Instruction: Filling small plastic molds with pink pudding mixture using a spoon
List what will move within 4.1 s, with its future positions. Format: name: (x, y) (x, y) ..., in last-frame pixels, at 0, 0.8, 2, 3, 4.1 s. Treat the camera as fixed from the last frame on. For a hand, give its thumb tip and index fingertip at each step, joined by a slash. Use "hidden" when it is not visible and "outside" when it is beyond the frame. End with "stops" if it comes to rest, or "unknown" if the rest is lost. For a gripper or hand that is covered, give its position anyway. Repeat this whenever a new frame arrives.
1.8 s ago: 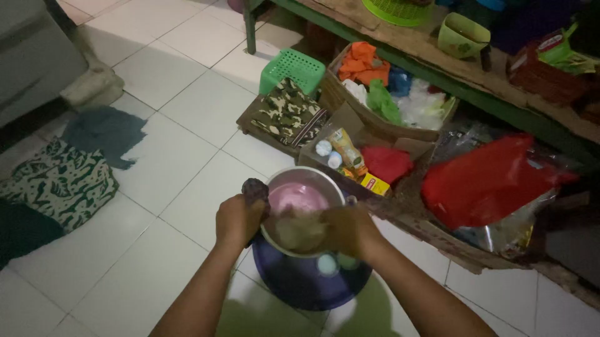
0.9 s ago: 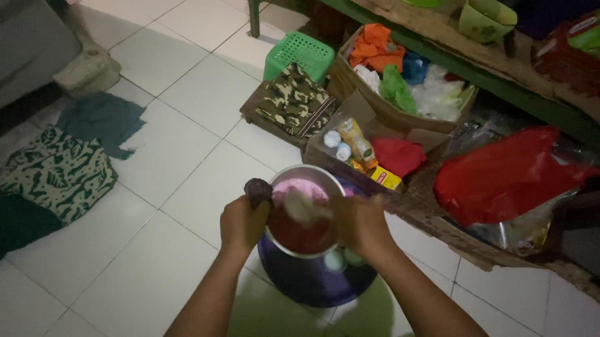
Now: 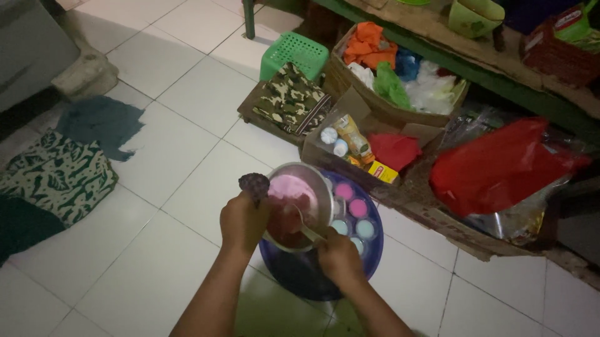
metal pot: (293, 207) (279, 191) (257, 184) stops
pale plastic spoon: (302, 225) (295, 217) (318, 207) (304, 214) (305, 213)
dark pot-holder cloth: (254, 185) (231, 182) (207, 184) stops
left hand: (268, 199)/(259, 206) (240, 194)/(236, 205) (221, 196)/(215, 205) (213, 195)/(215, 206) (215, 198)/(215, 208)
right hand: (321, 244)/(322, 232) (326, 241)/(322, 242) (343, 230)/(343, 232) (323, 227)/(324, 228) (325, 227)/(324, 230)

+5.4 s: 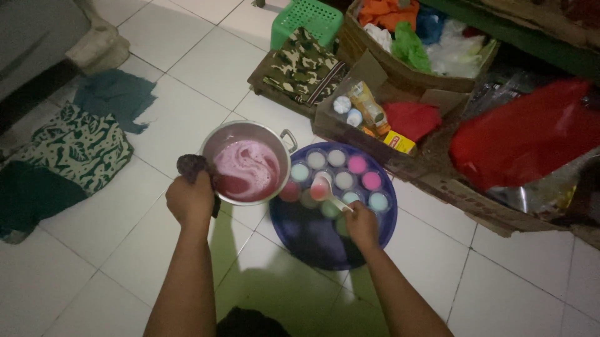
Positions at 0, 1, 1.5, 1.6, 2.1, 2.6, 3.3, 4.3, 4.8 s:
metal pot: (245, 163) (248, 165) (260, 165) (260, 164) (258, 165) (254, 161) (249, 159) (255, 155) (256, 156)
pale plastic spoon: (326, 192) (322, 163) (265, 162) (258, 177) (268, 181) (279, 181) (317, 178) (323, 198) (324, 198)
dark pot-holder cloth: (193, 167) (197, 167) (209, 162) (208, 161) (207, 161) (203, 160) (198, 159) (202, 156) (204, 157)
left hand: (203, 179)/(205, 188) (209, 179)/(208, 186) (216, 174)/(218, 183) (217, 174)/(218, 183) (218, 173)/(218, 180) (213, 172)/(214, 180) stops
right hand: (347, 212)/(349, 212) (350, 190)/(353, 188) (293, 174)/(300, 176) (283, 183)/(288, 181) (290, 189)/(296, 190) (307, 196)/(312, 198) (349, 195)/(349, 199) (343, 214)/(344, 214) (342, 214)/(345, 214)

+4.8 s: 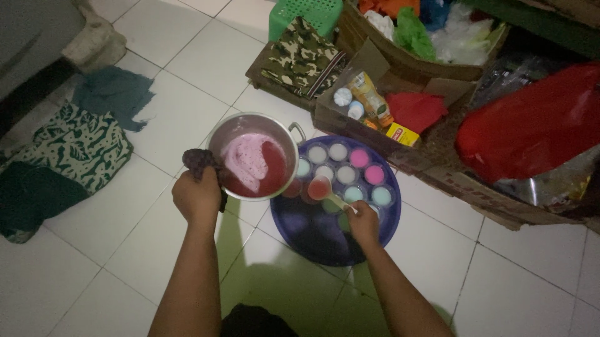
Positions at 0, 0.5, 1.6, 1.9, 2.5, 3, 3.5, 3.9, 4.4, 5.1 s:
metal pot: (253, 156) (252, 159) (256, 159) (258, 159) (259, 161) (270, 167) (269, 168) (271, 166) (266, 159) (267, 154)
pale plastic spoon: (327, 193) (329, 194) (347, 198) (343, 197) (352, 172) (271, 180) (287, 166) (283, 185) (305, 176) (346, 201)
dark pot-holder cloth: (199, 161) (199, 162) (204, 160) (206, 160) (208, 159) (219, 159) (218, 158) (220, 157) (215, 155) (217, 151)
left hand: (209, 174)/(209, 184) (208, 176)/(208, 186) (214, 174)/(212, 184) (216, 173)/(214, 183) (218, 173)/(215, 180) (226, 172)/(227, 181) (227, 171)/(227, 178) (230, 170)/(226, 177) (223, 168)/(225, 177) (227, 166)/(225, 173)
right hand: (346, 208)/(349, 208) (353, 208)/(354, 208) (367, 216)/(371, 216) (365, 219)/(366, 216) (384, 194)/(385, 195) (297, 186)/(300, 183) (308, 185)/(314, 181) (312, 194)/(312, 194) (340, 193)/(340, 191) (370, 217)/(372, 215)

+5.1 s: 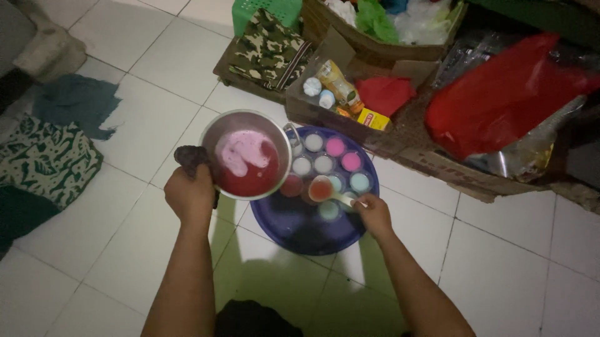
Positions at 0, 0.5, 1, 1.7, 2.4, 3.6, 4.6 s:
pale plastic spoon: (329, 193) (329, 193) (329, 195) (346, 200) (341, 202) (273, 158) (294, 169)
right hand: (354, 206)/(356, 204) (352, 207)/(356, 205) (351, 209)/(355, 208) (371, 212)/(373, 212) (368, 215)/(370, 219) (304, 166)/(302, 169) (335, 183)/(333, 183)

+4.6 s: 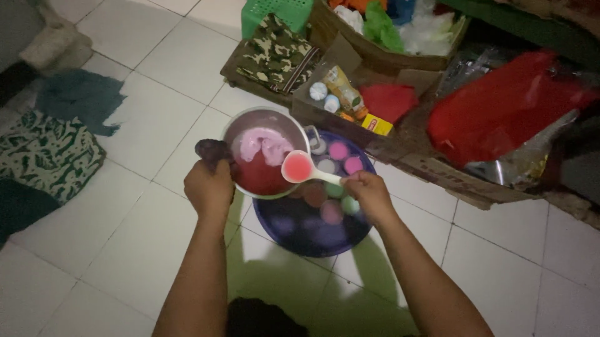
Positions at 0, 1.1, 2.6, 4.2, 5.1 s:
metal pot: (265, 153) (268, 154) (269, 153) (283, 159) (283, 157)
pale plastic spoon: (307, 170) (348, 211) (365, 201) (290, 174) (295, 179)
dark pot-holder cloth: (213, 151) (216, 151) (215, 149) (232, 149) (230, 148)
left hand: (225, 164)/(222, 171) (225, 165)/(223, 174) (225, 166)/(224, 174) (241, 164)/(236, 170) (239, 161)/(237, 170)
right hand: (347, 187)/(344, 187) (372, 224)/(374, 225) (387, 217)/(390, 220) (292, 188)/(304, 183) (332, 185)/(326, 188)

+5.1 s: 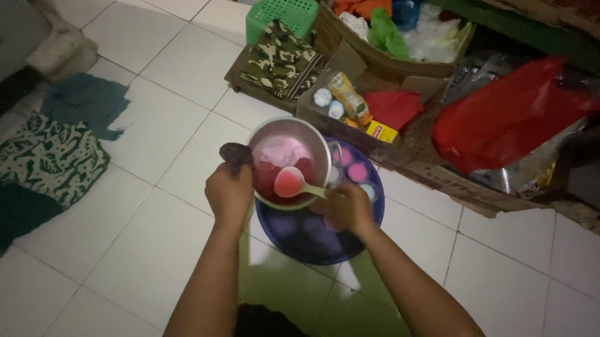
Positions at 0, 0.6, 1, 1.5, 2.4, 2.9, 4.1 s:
pale plastic spoon: (298, 185) (321, 178) (350, 192) (370, 216) (369, 217) (369, 218) (380, 198)
right hand: (336, 192)/(330, 194) (353, 196)/(353, 195) (383, 207)/(386, 211) (393, 235)/(396, 237) (391, 237)/(395, 239) (391, 238)/(394, 239) (399, 213)/(403, 218)

